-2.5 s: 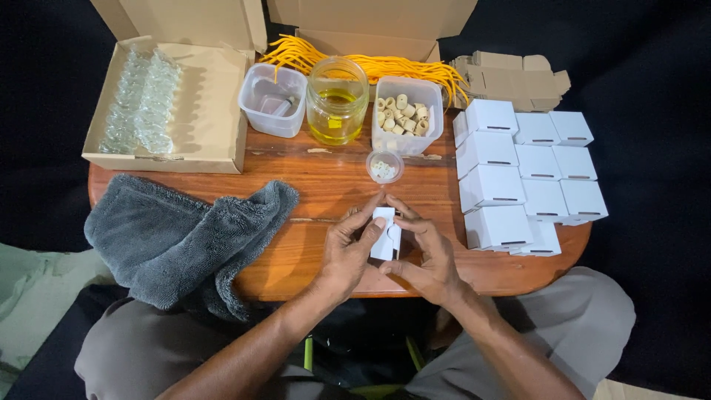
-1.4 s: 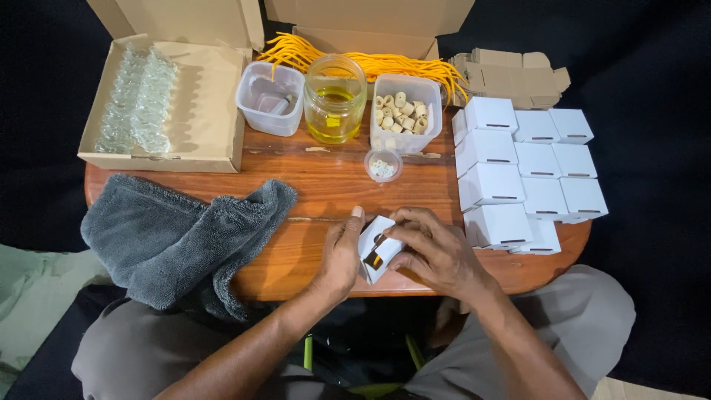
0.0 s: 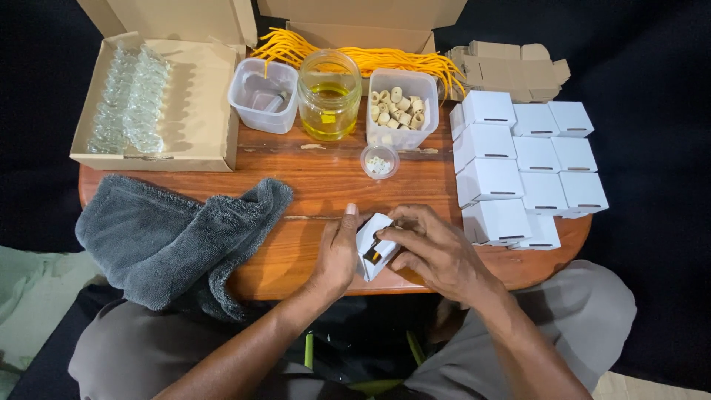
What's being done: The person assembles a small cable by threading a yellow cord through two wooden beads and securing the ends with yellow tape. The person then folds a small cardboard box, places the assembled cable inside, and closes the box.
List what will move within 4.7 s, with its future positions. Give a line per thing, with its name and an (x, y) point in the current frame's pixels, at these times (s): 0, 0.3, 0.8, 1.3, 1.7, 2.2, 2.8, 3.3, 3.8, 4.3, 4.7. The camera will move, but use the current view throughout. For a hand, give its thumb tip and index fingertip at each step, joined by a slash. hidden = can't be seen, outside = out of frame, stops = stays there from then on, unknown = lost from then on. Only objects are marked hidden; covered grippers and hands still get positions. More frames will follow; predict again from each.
small white cardboard box: (377, 246) (380, 246) (381, 248) (379, 248) (378, 247) (380, 247) (383, 249) (385, 250) (389, 246) (405, 253) (393, 232)
left hand: (355, 205)/(384, 220) (357, 205)/(384, 223) (362, 207)/(383, 247) (357, 205)/(390, 225) (355, 207)/(390, 227) (358, 206)/(389, 225) (368, 215)/(377, 260) (373, 219)/(376, 264) (398, 240)/(384, 262) (398, 250)/(398, 241) (382, 223)/(391, 219)
right hand: (391, 262)/(379, 233) (395, 251)/(386, 238) (394, 248)/(396, 235) (395, 245)/(392, 233) (395, 244)/(389, 239) (394, 245)/(389, 241) (397, 247)/(391, 246) (397, 244)/(400, 242) (390, 243)/(393, 213) (392, 235)/(399, 229) (381, 259)/(387, 196)

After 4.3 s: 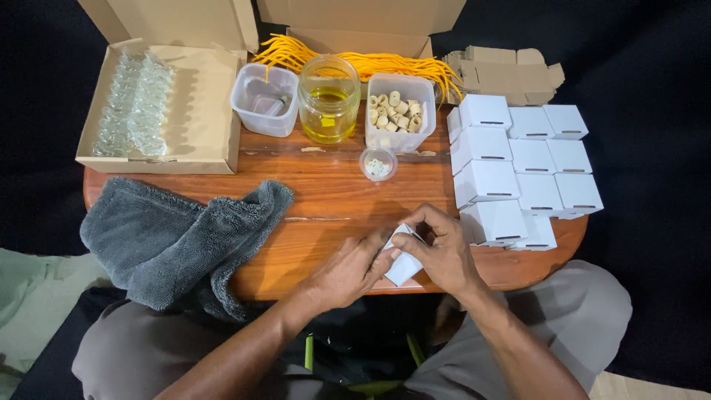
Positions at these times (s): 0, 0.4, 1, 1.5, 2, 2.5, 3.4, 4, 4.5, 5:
small white cardboard box: (403, 254) (391, 234) (391, 238) (388, 234) (408, 207) (408, 206) (408, 205) (413, 203) (414, 205) (405, 210)
left hand: (396, 251)/(397, 243) (381, 225)/(390, 221) (379, 224)/(384, 229) (374, 219)/(378, 214) (428, 279)/(410, 247) (425, 282)/(402, 249) (427, 273)/(395, 241) (426, 268)/(397, 239) (428, 269)/(408, 250) (410, 268)/(408, 271)
right hand: (391, 237)/(398, 231) (380, 260)/(386, 199) (380, 263)/(381, 204) (378, 258)/(383, 202) (392, 216)/(426, 185) (390, 215)/(424, 183) (390, 215)/(428, 182) (395, 212)/(434, 183) (396, 214)/(436, 183) (386, 226)/(416, 188)

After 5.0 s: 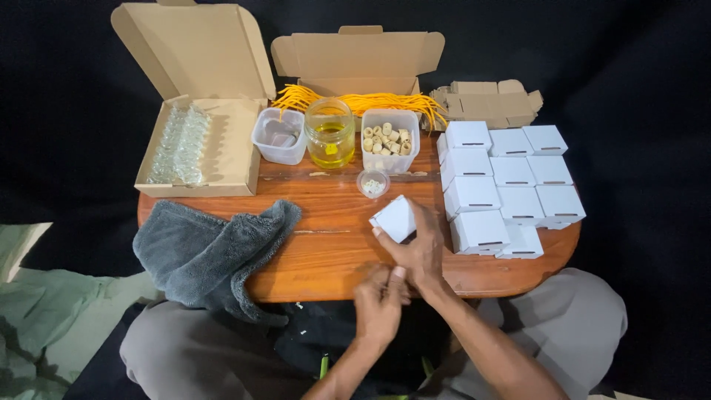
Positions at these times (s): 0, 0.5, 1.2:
small white cardboard box: (394, 219) (367, 236) (444, 272)
left hand: (399, 269)/(398, 273) (358, 228)/(353, 217) (416, 277)/(400, 256)
right hand: (377, 233)/(404, 200) (356, 257)/(374, 199) (449, 284)/(470, 256)

